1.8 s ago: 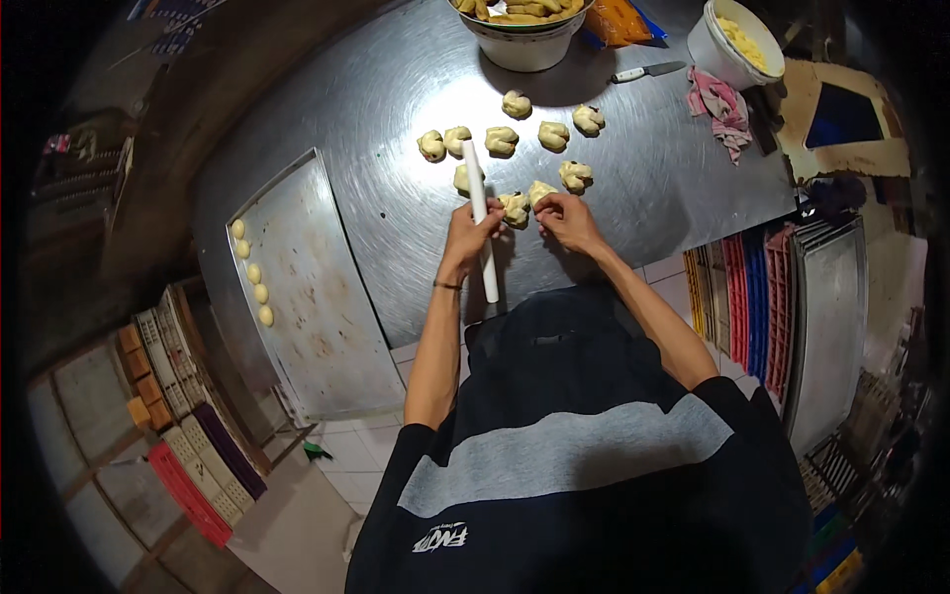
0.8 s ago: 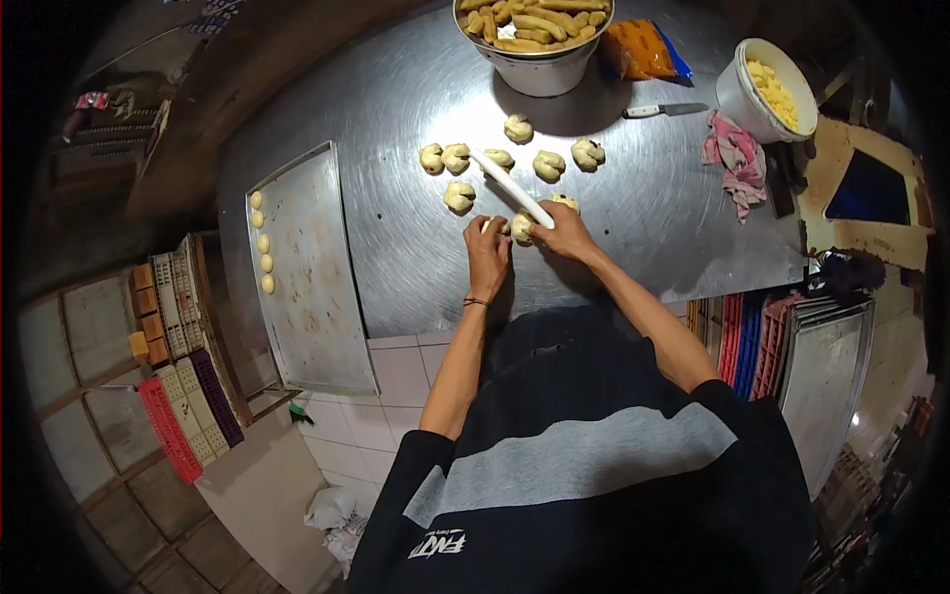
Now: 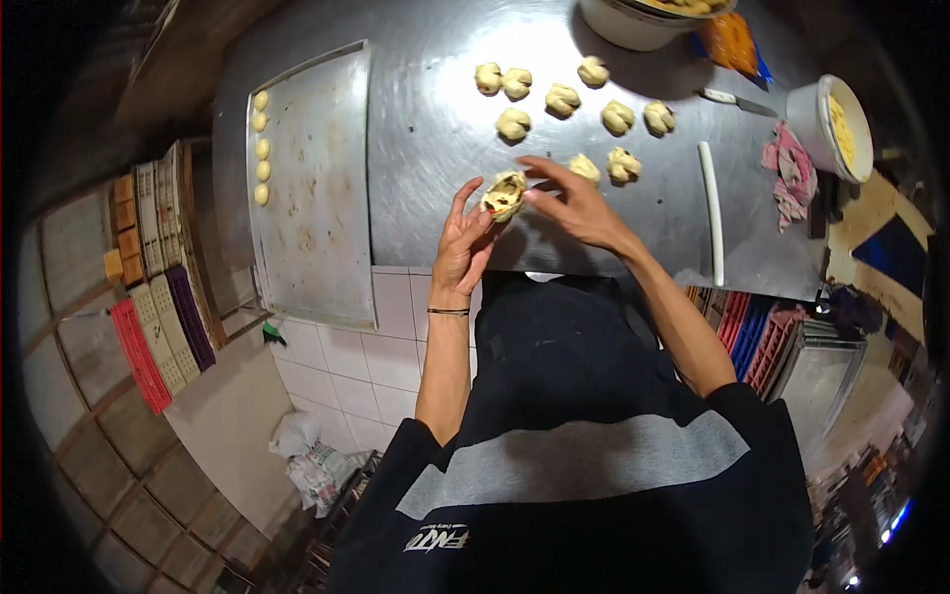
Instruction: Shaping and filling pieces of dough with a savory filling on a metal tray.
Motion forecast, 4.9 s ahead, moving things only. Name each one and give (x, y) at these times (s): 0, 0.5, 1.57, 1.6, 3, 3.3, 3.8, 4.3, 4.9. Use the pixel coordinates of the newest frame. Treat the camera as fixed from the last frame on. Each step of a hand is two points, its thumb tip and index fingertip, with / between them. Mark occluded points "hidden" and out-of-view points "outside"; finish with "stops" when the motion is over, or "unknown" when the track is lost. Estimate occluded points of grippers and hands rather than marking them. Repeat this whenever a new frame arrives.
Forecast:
filled dough piece: (503, 195) (505, 142) (547, 103) (526, 96) (345, 83) stops
filled dough piece: (514, 125) (514, 125) (514, 125) (514, 125) (514, 125) (528, 123) (458, 168) (428, 145) (339, 116)
left hand: (489, 213)/(483, 179) (527, 147)/(520, 133) (593, 123)/(590, 114) (585, 117)/(584, 110) (588, 173)/(578, 138) (540, 134)/(527, 112) (499, 181)/(501, 164) (463, 152)/(464, 143) (418, 166)/(394, 154)
right hand: (530, 192)/(522, 167) (543, 131)/(543, 131) (630, 116)/(621, 110) (624, 107)/(612, 103) (678, 238)/(674, 226) (609, 200)/(604, 186) (514, 167)/(510, 150) (493, 135)/(490, 130) (500, 158)/(500, 147)

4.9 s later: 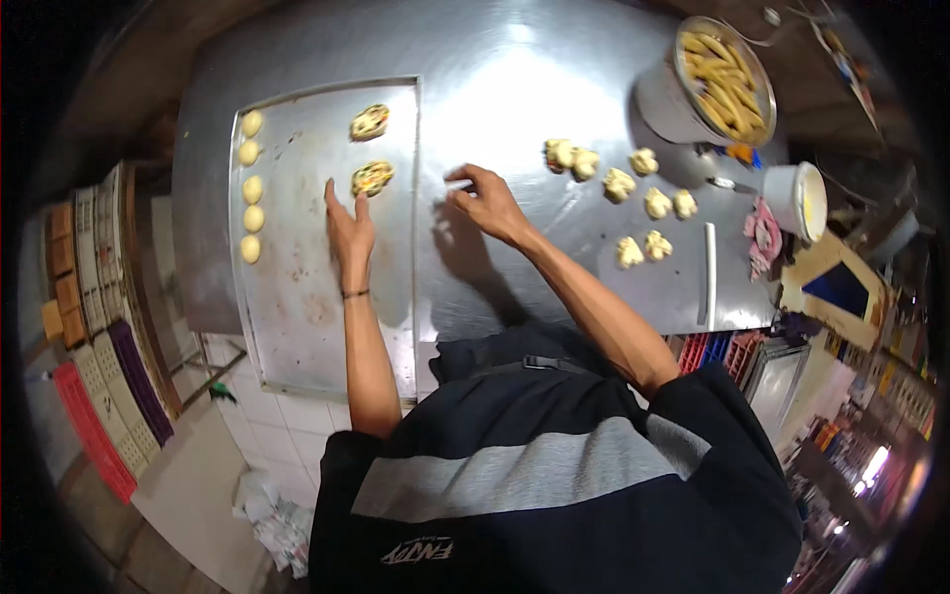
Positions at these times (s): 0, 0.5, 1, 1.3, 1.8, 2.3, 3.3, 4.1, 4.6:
filled dough piece: (629, 252) (601, 213) (512, 175) (515, 180) (455, 235) (402, 235) (295, 194) stops
filled dough piece: (658, 245) (658, 245) (658, 245) (658, 245) (658, 245) (658, 245) (624, 197) (558, 184) (535, 217)
left hand: (362, 197)/(336, 183) (541, 228)/(548, 193) (458, 160)/(442, 144) (466, 168)/(445, 146) (426, 230)/(417, 210) (400, 245)/(389, 233) (541, 199)/(553, 164) (497, 159)/(495, 159) (472, 208)/(475, 194)
right hand: (451, 192)/(449, 179) (601, 270)/(591, 272) (583, 264)/(582, 254) (566, 239)/(563, 228) (449, 214)/(443, 202) (433, 228)/(425, 216) (618, 280)/(615, 271) (612, 229)/(605, 218) (532, 211)/(528, 194)

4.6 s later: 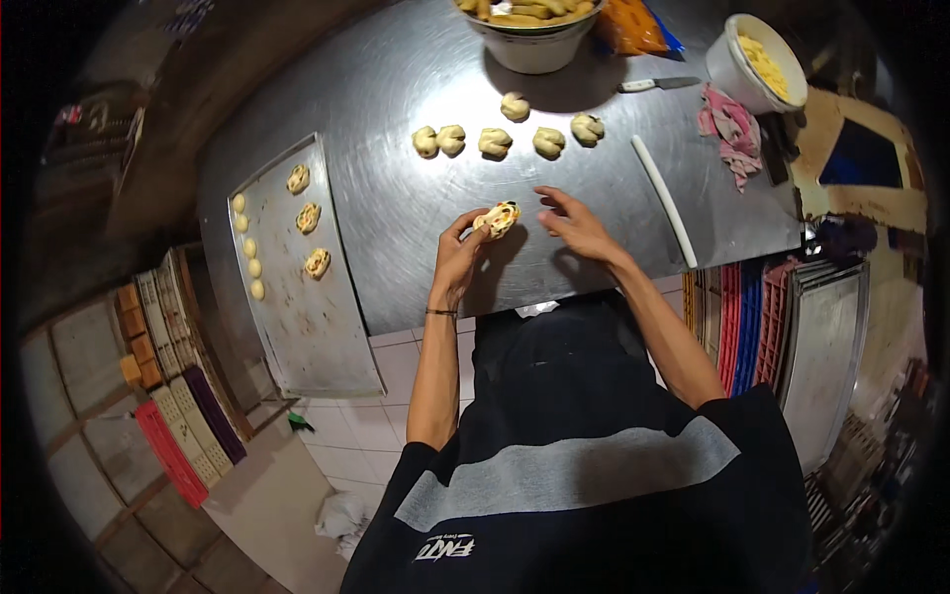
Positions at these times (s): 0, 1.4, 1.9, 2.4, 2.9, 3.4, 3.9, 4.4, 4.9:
filled dough piece: (499, 220) (355, 298) stops
filled dough piece: (426, 141) (426, 141) (496, 159) (381, 283) (408, 331) (420, 328) (368, 354) stops
filled dough piece: (451, 140) (451, 140) (451, 140) (451, 140) (451, 140) (451, 140) (451, 140) (451, 140) (437, 175)
left hand: (488, 225)/(489, 212) (447, 251)/(428, 235) (520, 170)/(508, 154) (456, 262)/(414, 243) (447, 278)/(437, 272) (477, 292)/(463, 292) (506, 243)/(493, 225) (485, 214)/(482, 219) (430, 185)/(421, 177)
right hand: (542, 211)/(537, 196) (490, 259)/(485, 255) (669, 206)/(660, 194) (440, 238)/(438, 233) (465, 243)/(459, 249) (486, 253)/(481, 251) (585, 178)/(570, 171) (630, 209)/(622, 201) (595, 210)/(582, 200)

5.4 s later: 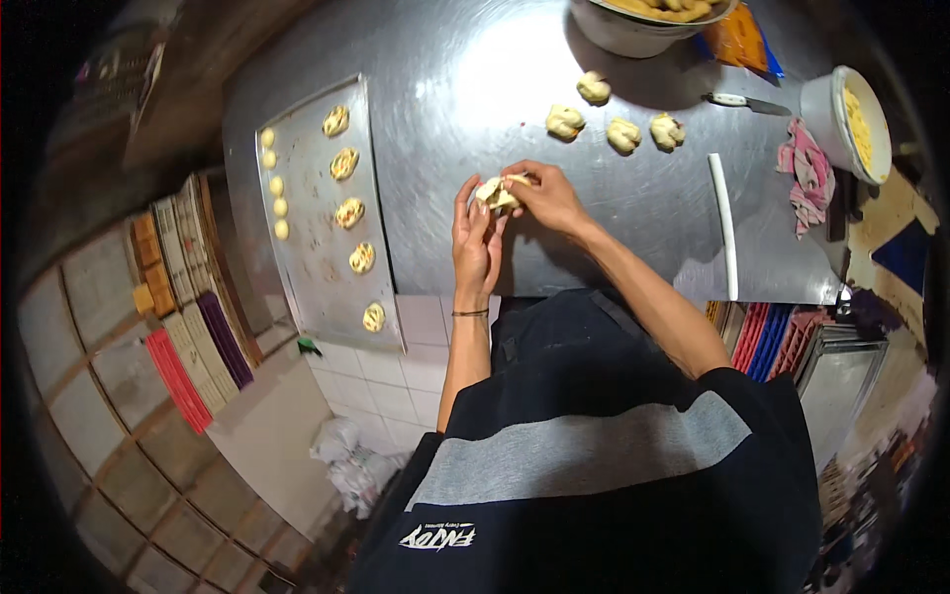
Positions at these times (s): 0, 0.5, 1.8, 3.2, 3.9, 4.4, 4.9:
filled dough piece: (502, 192) (538, 101) (420, 205) (359, 315) stops
filled dough piece: (564, 122) (564, 122) (564, 122) (564, 122) (576, 119) (463, 235) (398, 222)
left hand: (486, 205)/(478, 178) (561, 82)/(552, 76) (494, 182)/(509, 168) (528, 161)/(521, 142) (579, 130)/(563, 94) (493, 216)/(495, 199) (434, 189)/(433, 181)
right hand: (505, 182)/(500, 177) (584, 80)/(581, 72) (524, 179)/(520, 171) (669, 130)/(662, 113) (671, 184)/(668, 166) (495, 193)/(487, 186) (448, 163)/(450, 162)

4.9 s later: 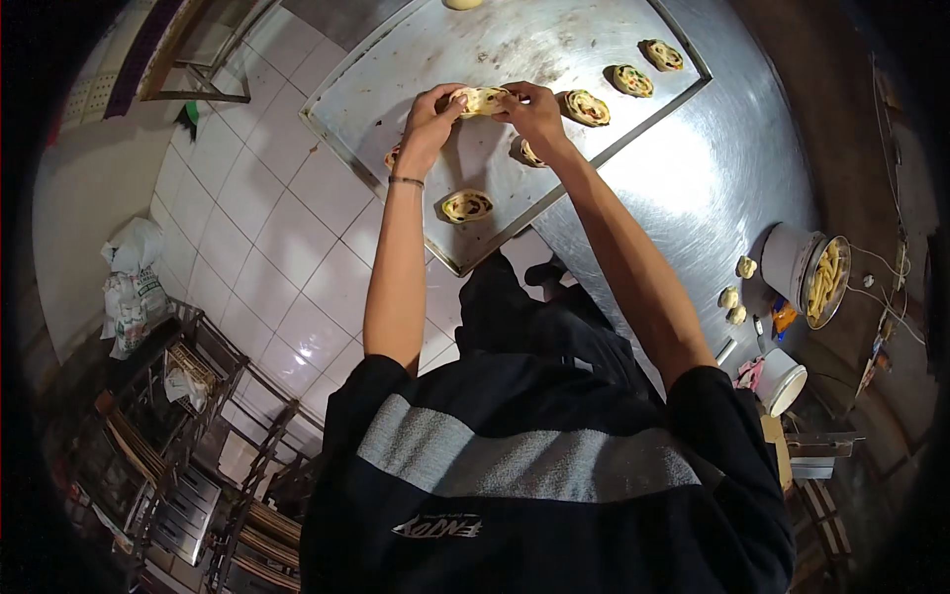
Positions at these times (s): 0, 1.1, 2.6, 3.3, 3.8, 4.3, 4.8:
filled dough piece: (481, 101) (610, 111) stops
filled dough piece: (729, 297) (729, 297) (519, 73) (573, 60) stops
filled dough piece: (745, 267) (745, 267) (745, 267) (745, 267) (699, 230) (645, 193) (609, 150)
left hand: (465, 96)/(468, 90) (629, 229)/(650, 210) (484, 87)/(479, 67) (563, 129)/(575, 107) (637, 163)/(644, 146) (577, 164)/(577, 143) (543, 127)/(554, 119)
right hand: (500, 93)/(496, 93) (630, 343)/(632, 337) (522, 83)/(522, 79) (613, 225)/(611, 214) (587, 354)/(594, 344) (592, 175)/(588, 157) (592, 154)/(590, 142)

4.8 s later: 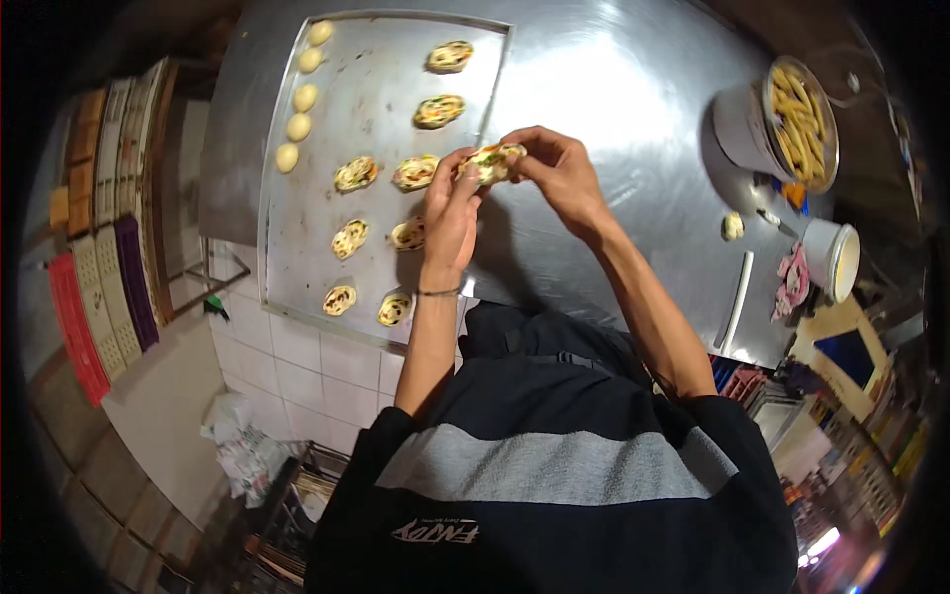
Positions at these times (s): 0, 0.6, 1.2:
filled dough piece: (494, 162) (412, 145) (341, 141)
left hand: (456, 167)/(464, 150) (408, 160)/(390, 149) (395, 143)/(383, 116)
right hand: (511, 158)/(504, 148) (446, 139)/(433, 122) (580, 226)/(578, 211)

